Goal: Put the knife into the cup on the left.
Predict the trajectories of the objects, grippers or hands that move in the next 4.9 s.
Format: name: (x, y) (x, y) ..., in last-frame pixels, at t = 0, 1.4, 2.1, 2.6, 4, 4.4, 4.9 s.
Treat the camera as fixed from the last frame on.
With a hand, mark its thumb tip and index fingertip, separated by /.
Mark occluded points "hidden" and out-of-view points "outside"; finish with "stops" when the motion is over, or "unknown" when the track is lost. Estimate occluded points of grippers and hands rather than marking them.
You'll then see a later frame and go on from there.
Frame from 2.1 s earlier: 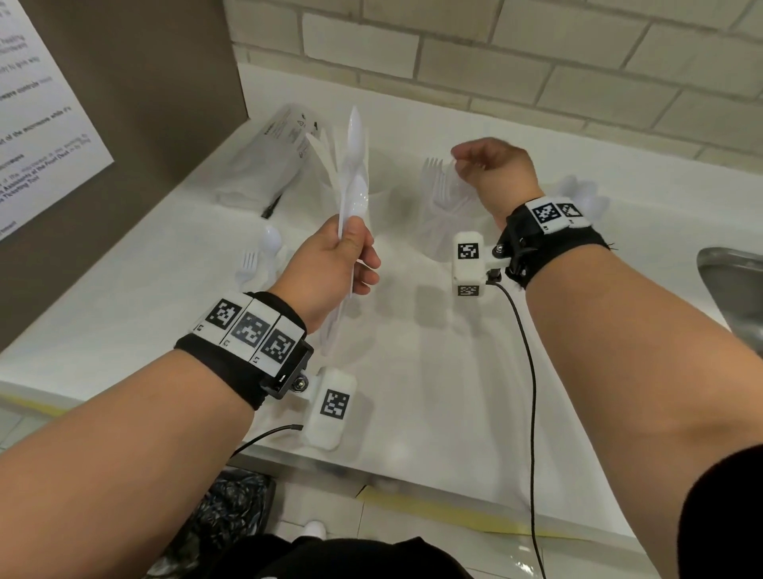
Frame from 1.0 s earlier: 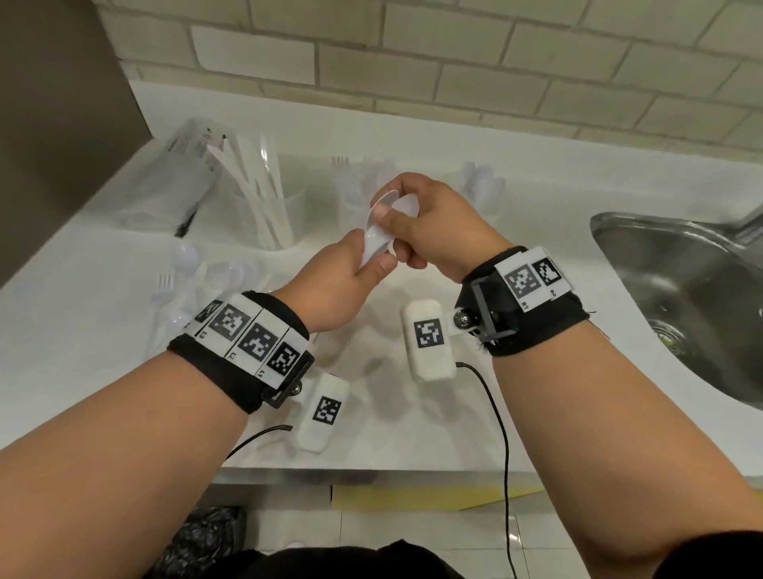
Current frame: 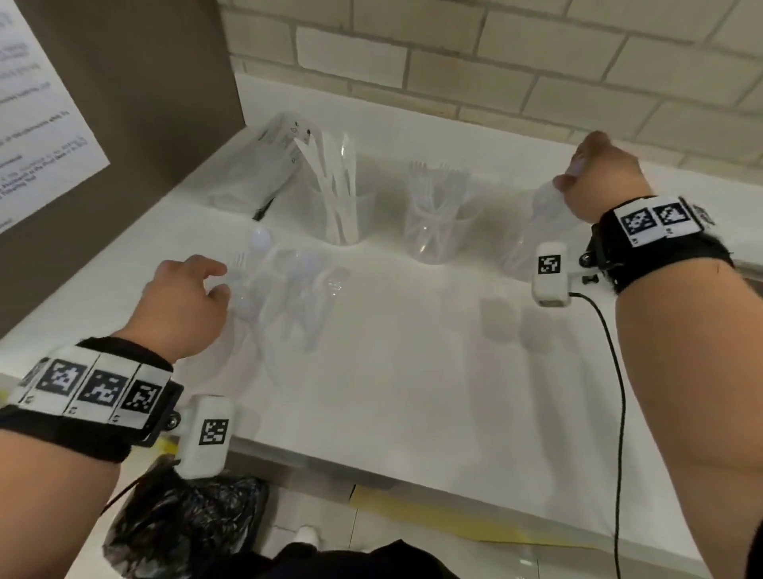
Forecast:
small bunch of white plastic cutlery: (277, 298) (261, 260) (265, 262) (266, 269) (283, 201) (272, 228) (227, 220)
pair of white plastic knives: hidden hidden hidden hidden (244, 186) (238, 229) (203, 221)
left hand: (225, 286)/(223, 268) (249, 297)/(261, 302) (223, 269)/(239, 260) (232, 275)/(259, 258) (259, 223)/(305, 233) (307, 248)/(320, 233) (261, 219)/(258, 227)
right hand: (562, 178)/(583, 162) (253, 303)/(280, 292) (290, 294)/(298, 280) (291, 292)/(292, 271) (246, 236)/(248, 217) (253, 297)/(244, 277) (251, 240)/(286, 224)

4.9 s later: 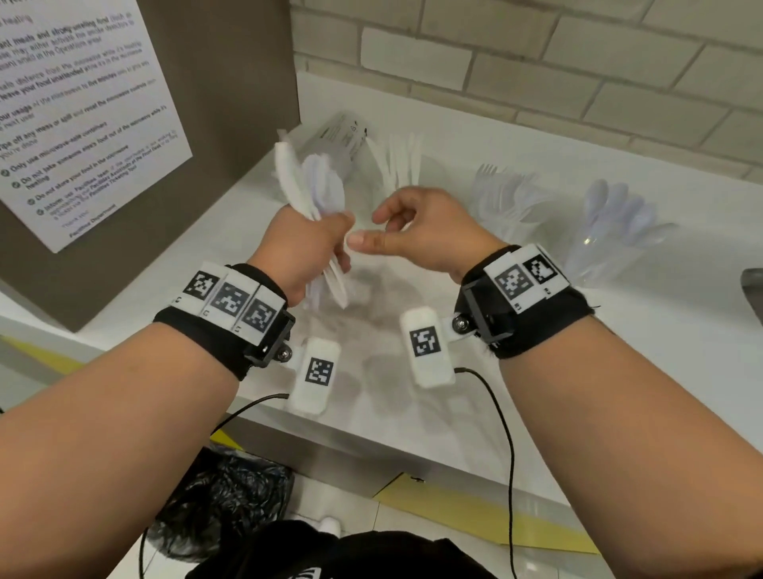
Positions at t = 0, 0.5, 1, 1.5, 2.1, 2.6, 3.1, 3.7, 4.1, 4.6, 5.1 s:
small bunch of white plastic cutlery: (320, 215) (350, 213) (353, 225) (336, 240) (355, 238) (381, 243) (390, 245) (385, 222) (395, 233) (405, 232) (417, 233)
pair of white plastic knives: (308, 215) (376, 201) (386, 228) (488, 72) (406, 180) hidden hidden hidden hidden hidden hidden
bunch of white plastic forks: hidden hidden hidden hidden hidden hidden (407, 231) (444, 207) (455, 207) (567, 134) (566, 139)
left hand: (348, 215)/(346, 223) (395, 248)/(356, 212) (408, 237)/(395, 221) (361, 221)/(351, 238) (378, 223)/(389, 239) (406, 218)/(414, 243) (398, 213)/(418, 233) (426, 222)/(403, 216) (439, 238)/(431, 211) (407, 208)/(432, 228) (442, 222)/(442, 233)
right hand: (347, 234)/(373, 220) (338, 199)/(367, 192) (381, 178)/(385, 202) (484, 41)/(488, 59) (422, 125)/(422, 127) (389, 206)/(406, 216) (419, 197)/(418, 213) (414, 182)/(422, 198) (425, 196)/(436, 201) (567, 116)/(572, 103) (550, 129)/(565, 116)

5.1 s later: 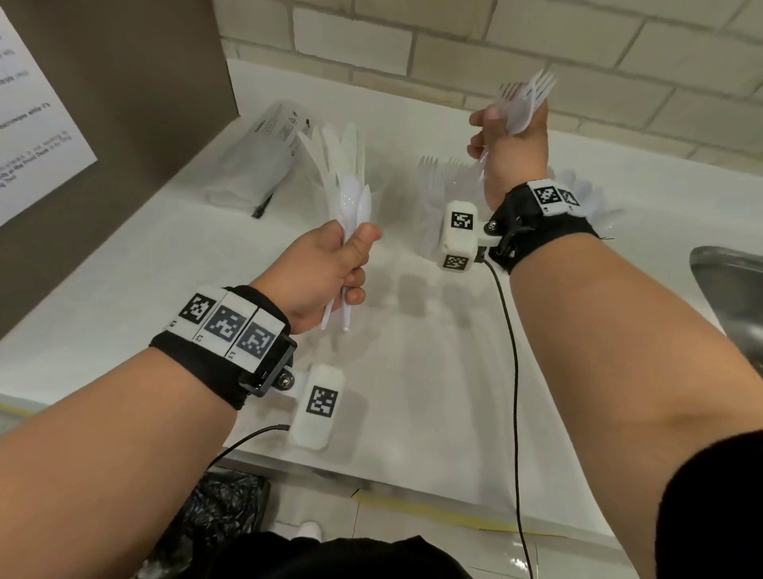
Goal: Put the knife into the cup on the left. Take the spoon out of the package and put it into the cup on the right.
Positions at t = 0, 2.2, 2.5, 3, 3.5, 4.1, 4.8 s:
translucent zip bag: (256, 159) (256, 159) (256, 159) (256, 159) (260, 220) (267, 326) (280, 274)

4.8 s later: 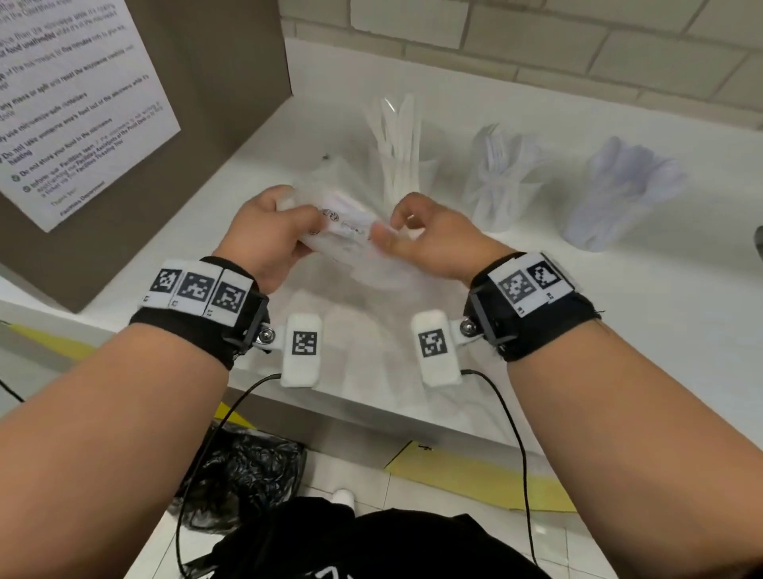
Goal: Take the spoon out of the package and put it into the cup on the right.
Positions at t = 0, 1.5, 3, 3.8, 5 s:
translucent zip bag: (352, 229) (364, 249) (412, 241) (385, 232) (343, 256)
large bunch of white plastic cutlery: hidden (364, 291) (406, 281) hidden (335, 252)
left hand: (322, 222)/(305, 212) (303, 116)/(301, 109) (380, 183)/(390, 187) (384, 177)/(390, 188) (332, 274)/(325, 218)
right hand: (369, 219)/(390, 232) (469, 189)/(437, 174) (490, 146)/(526, 127) (420, 173)/(408, 179) (368, 271)/(366, 225)

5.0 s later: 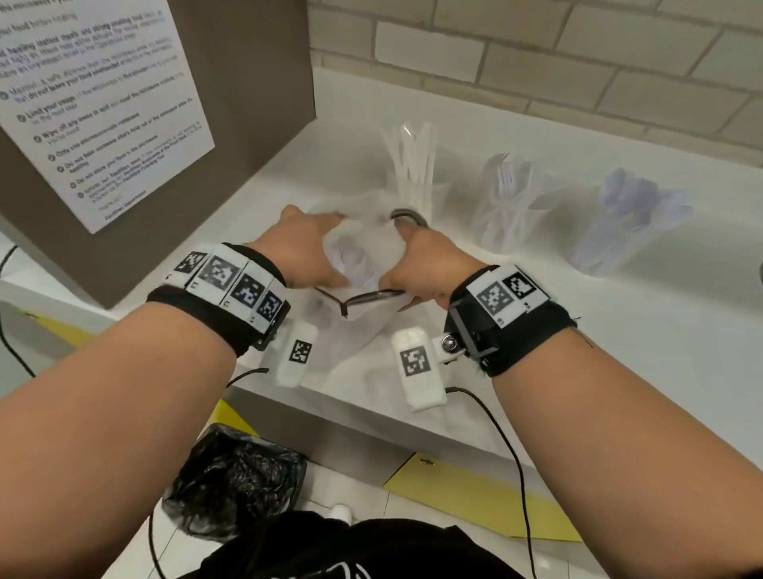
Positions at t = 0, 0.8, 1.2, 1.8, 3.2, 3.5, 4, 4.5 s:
translucent zip bag: (358, 269) (339, 280) (324, 277) (309, 256) (298, 255) (297, 255) (303, 260) (302, 267)
large bunch of white plastic cutlery: (351, 265) (345, 295) (330, 288) (306, 256) (314, 253) (313, 244) (325, 234) (317, 260)
left hand: (347, 285)/(343, 233) (326, 268)/(288, 264) (288, 287)/(307, 253) (323, 300)/(293, 259) (335, 301)/(303, 239) (325, 287)/(284, 225) (284, 269)/(282, 206) (277, 242)/(273, 234)
right hand: (381, 284)/(381, 241) (415, 276)/(370, 231) (365, 263)/(342, 261) (310, 279)/(331, 263) (309, 279)/(318, 272) (314, 278)/(324, 256) (311, 280)/(308, 265) (322, 297)/(314, 287)

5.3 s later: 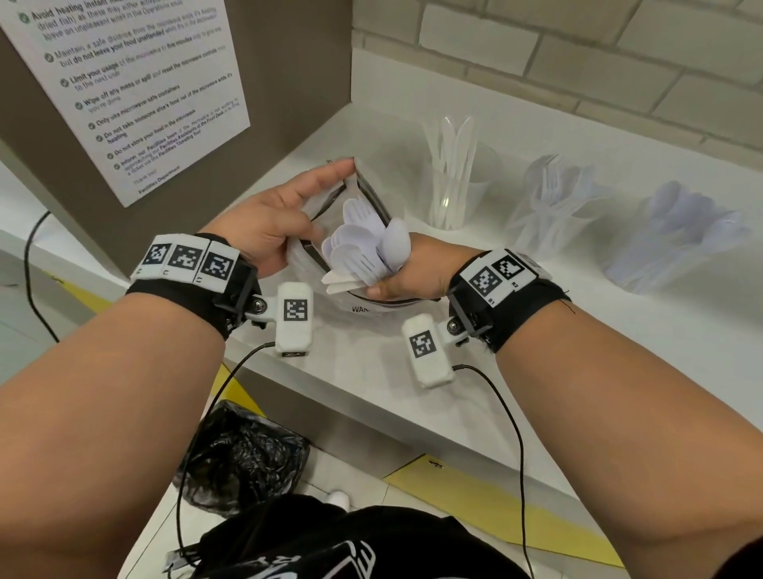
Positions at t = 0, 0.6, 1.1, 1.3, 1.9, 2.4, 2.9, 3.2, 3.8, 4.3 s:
translucent zip bag: (346, 257) (347, 244) (327, 210) (332, 188) stops
large bunch of white plastic cutlery: (364, 251) (384, 224) (468, 104) (446, 152) (427, 190) (390, 166) (415, 198) (415, 206) (425, 210) (425, 208)
stack of white plastic knives: hidden hidden hidden hidden hidden hidden (422, 192) (431, 200) (474, 179) (475, 173)
left hand: (321, 241)/(358, 172) (323, 261)/(348, 191) (302, 238)/(284, 149) (318, 202)/(330, 173) (461, 183)/(465, 192) (420, 176)/(424, 193) (436, 227)/(415, 210) (438, 239)/(427, 216) (446, 246)/(431, 220) (443, 247)/(427, 208)
right hand: (365, 293)/(362, 275) (364, 258)/(366, 242) (426, 117)/(426, 105) (413, 161)/(410, 151) (388, 269)/(385, 240) (410, 235)/(434, 245) (415, 188)/(450, 149) (427, 174)/(432, 178) (510, 121)/(493, 124) (506, 118)/(488, 112)

